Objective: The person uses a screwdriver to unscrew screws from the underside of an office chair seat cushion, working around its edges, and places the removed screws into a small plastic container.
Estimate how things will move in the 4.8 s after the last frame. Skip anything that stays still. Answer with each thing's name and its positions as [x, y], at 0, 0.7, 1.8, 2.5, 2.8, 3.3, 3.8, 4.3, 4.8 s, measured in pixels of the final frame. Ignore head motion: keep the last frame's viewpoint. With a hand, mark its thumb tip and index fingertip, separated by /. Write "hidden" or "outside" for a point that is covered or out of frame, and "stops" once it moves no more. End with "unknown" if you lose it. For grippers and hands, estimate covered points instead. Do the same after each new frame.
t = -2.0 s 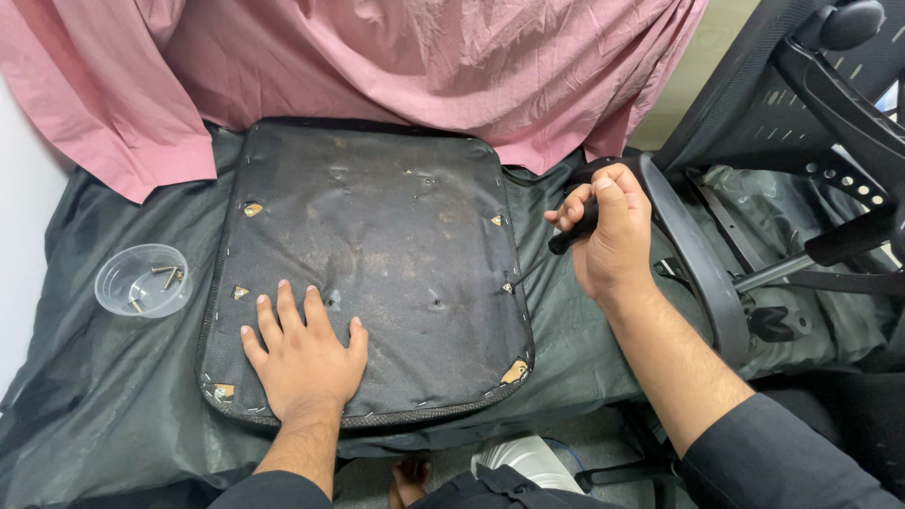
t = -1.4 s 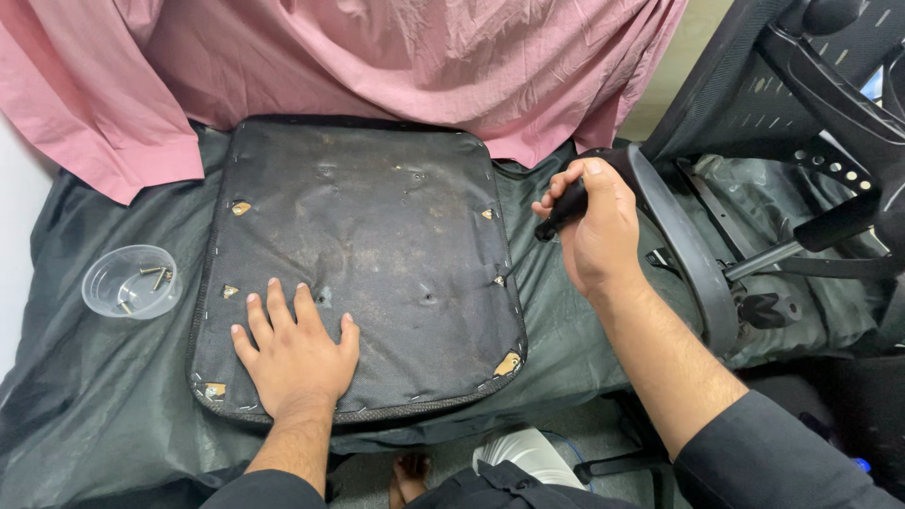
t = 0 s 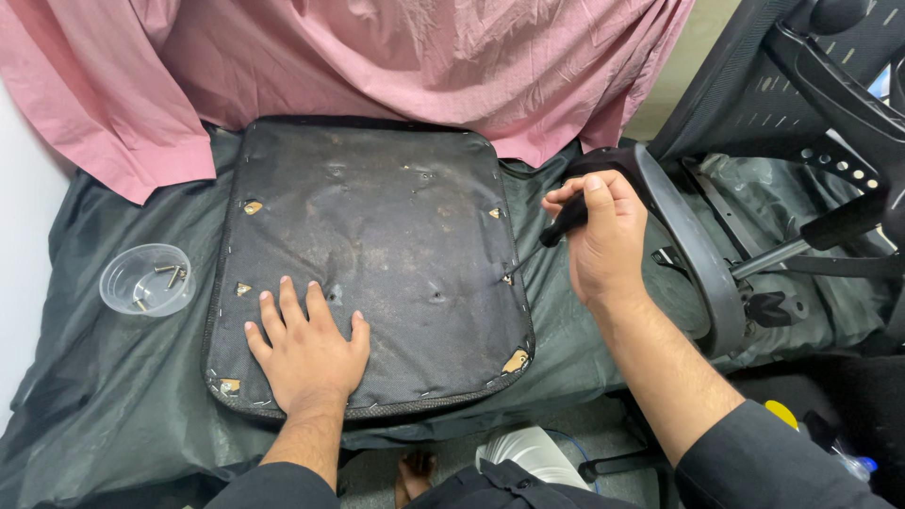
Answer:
black-handled screwdriver: [552, 235] [555, 225] [564, 231] [562, 252] [558, 247] [562, 245] [558, 239] [571, 237] [572, 233]
right hand: [595, 176]/[579, 186] [605, 166]/[590, 171] [610, 169]/[596, 183] [606, 194]/[604, 212] [592, 189]/[591, 213] [603, 186]/[584, 210] [587, 181]/[577, 196] [601, 182]/[601, 191] [609, 174]/[581, 179]

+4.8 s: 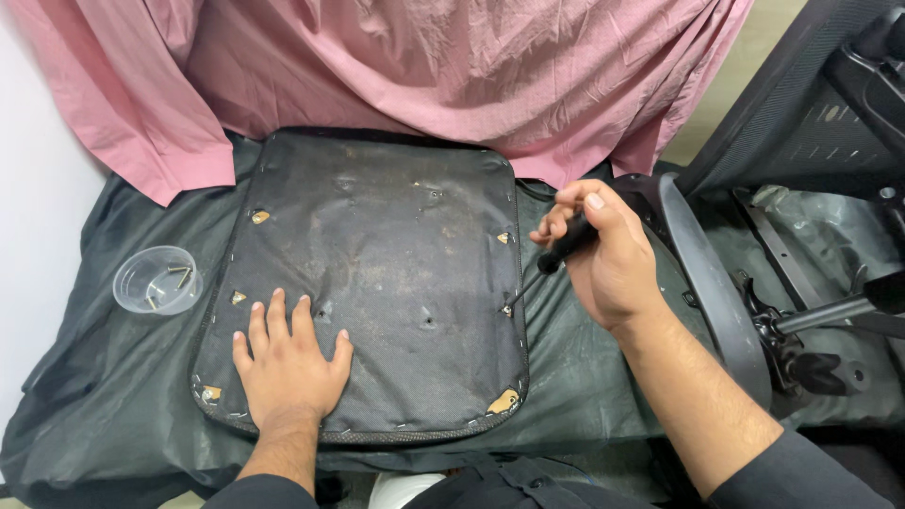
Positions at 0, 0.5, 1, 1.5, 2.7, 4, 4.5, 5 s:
black-handled screwdriver: [550, 262] [546, 253] [541, 267] [549, 283] [545, 275] [540, 269] stops
right hand: [593, 199]/[565, 203] [602, 194]/[586, 202] [599, 212]/[570, 231] [600, 244]/[568, 265] [623, 224]/[569, 257] [585, 224]/[566, 223] [636, 216]/[578, 229] [605, 219]/[563, 224]

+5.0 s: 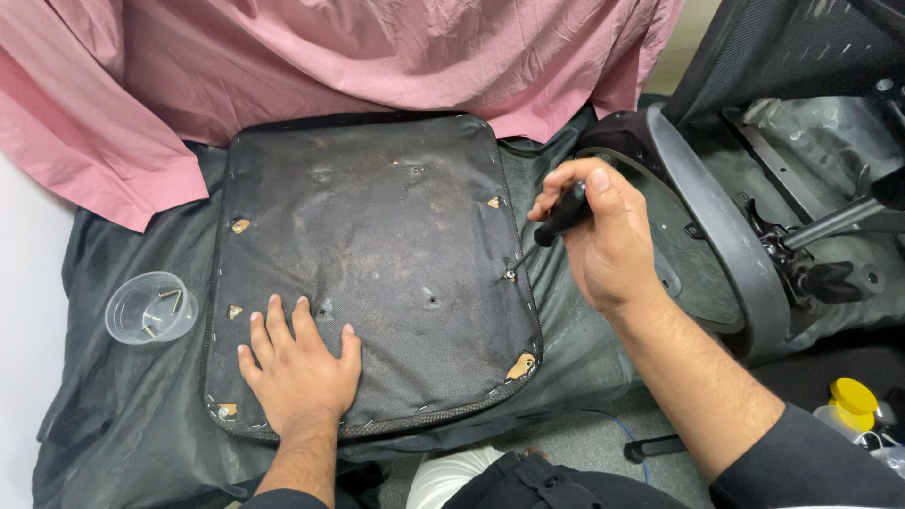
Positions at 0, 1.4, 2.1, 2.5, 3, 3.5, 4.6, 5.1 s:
black-handled screwdriver: [546, 235] [557, 235] [541, 226] [551, 221] [558, 218] [554, 224] stops
right hand: [602, 172]/[557, 185] [593, 184]/[596, 182] [578, 178]/[554, 177] [584, 161]/[581, 160] [609, 152]/[601, 154] [574, 182]/[596, 160] [583, 199]/[602, 158] [582, 201]/[615, 161]

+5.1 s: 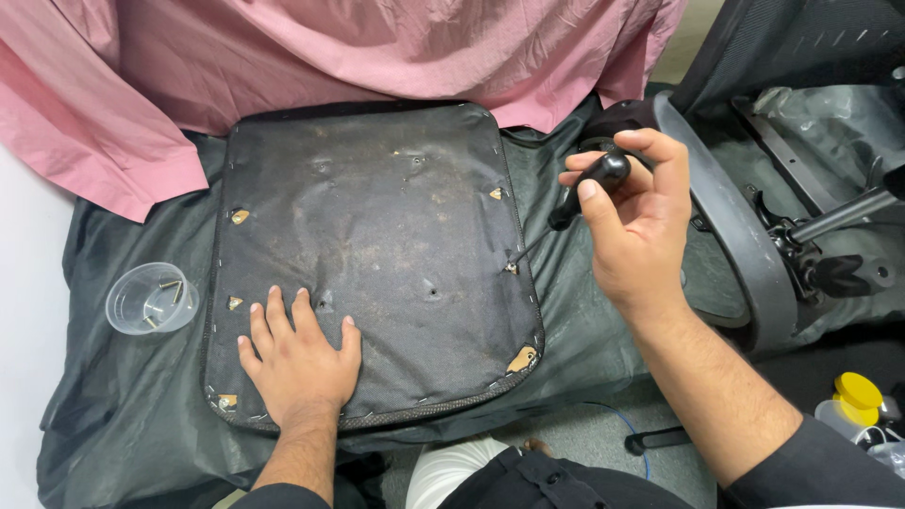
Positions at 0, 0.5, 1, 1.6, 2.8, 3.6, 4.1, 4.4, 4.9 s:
black-handled screwdriver: [561, 218] [571, 218] [559, 223] [562, 239] [554, 248] [548, 240] [524, 230] [518, 237] [527, 230]
right hand: [585, 192]/[620, 151] [598, 173]/[613, 160] [577, 201]/[599, 161] [583, 218]/[589, 194] [592, 215]/[598, 210] [598, 178]/[599, 183] [557, 172]/[553, 160] [558, 185]/[528, 185] [575, 163]/[548, 164]

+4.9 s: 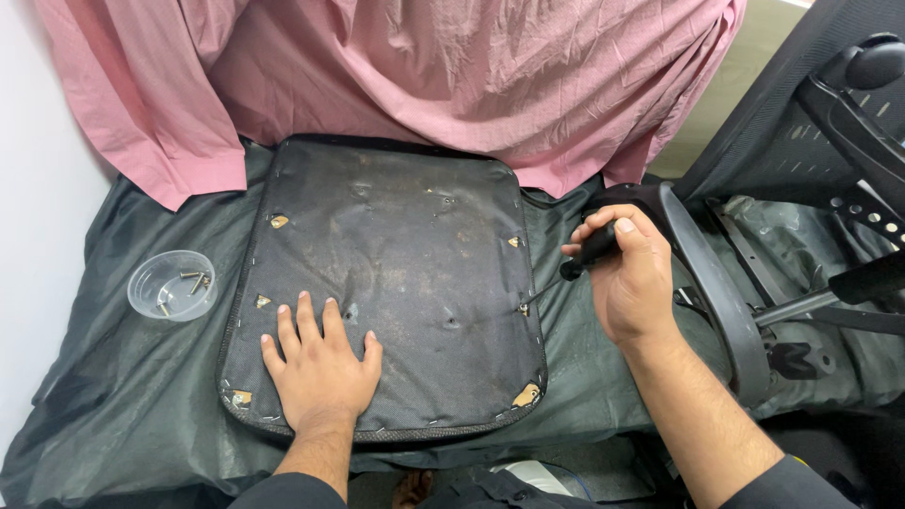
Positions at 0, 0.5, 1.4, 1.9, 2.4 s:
right hand: [623, 221]/[598, 219] [641, 223]/[628, 238] [602, 239]/[587, 251] [606, 218]/[589, 221] [612, 223]/[599, 228]

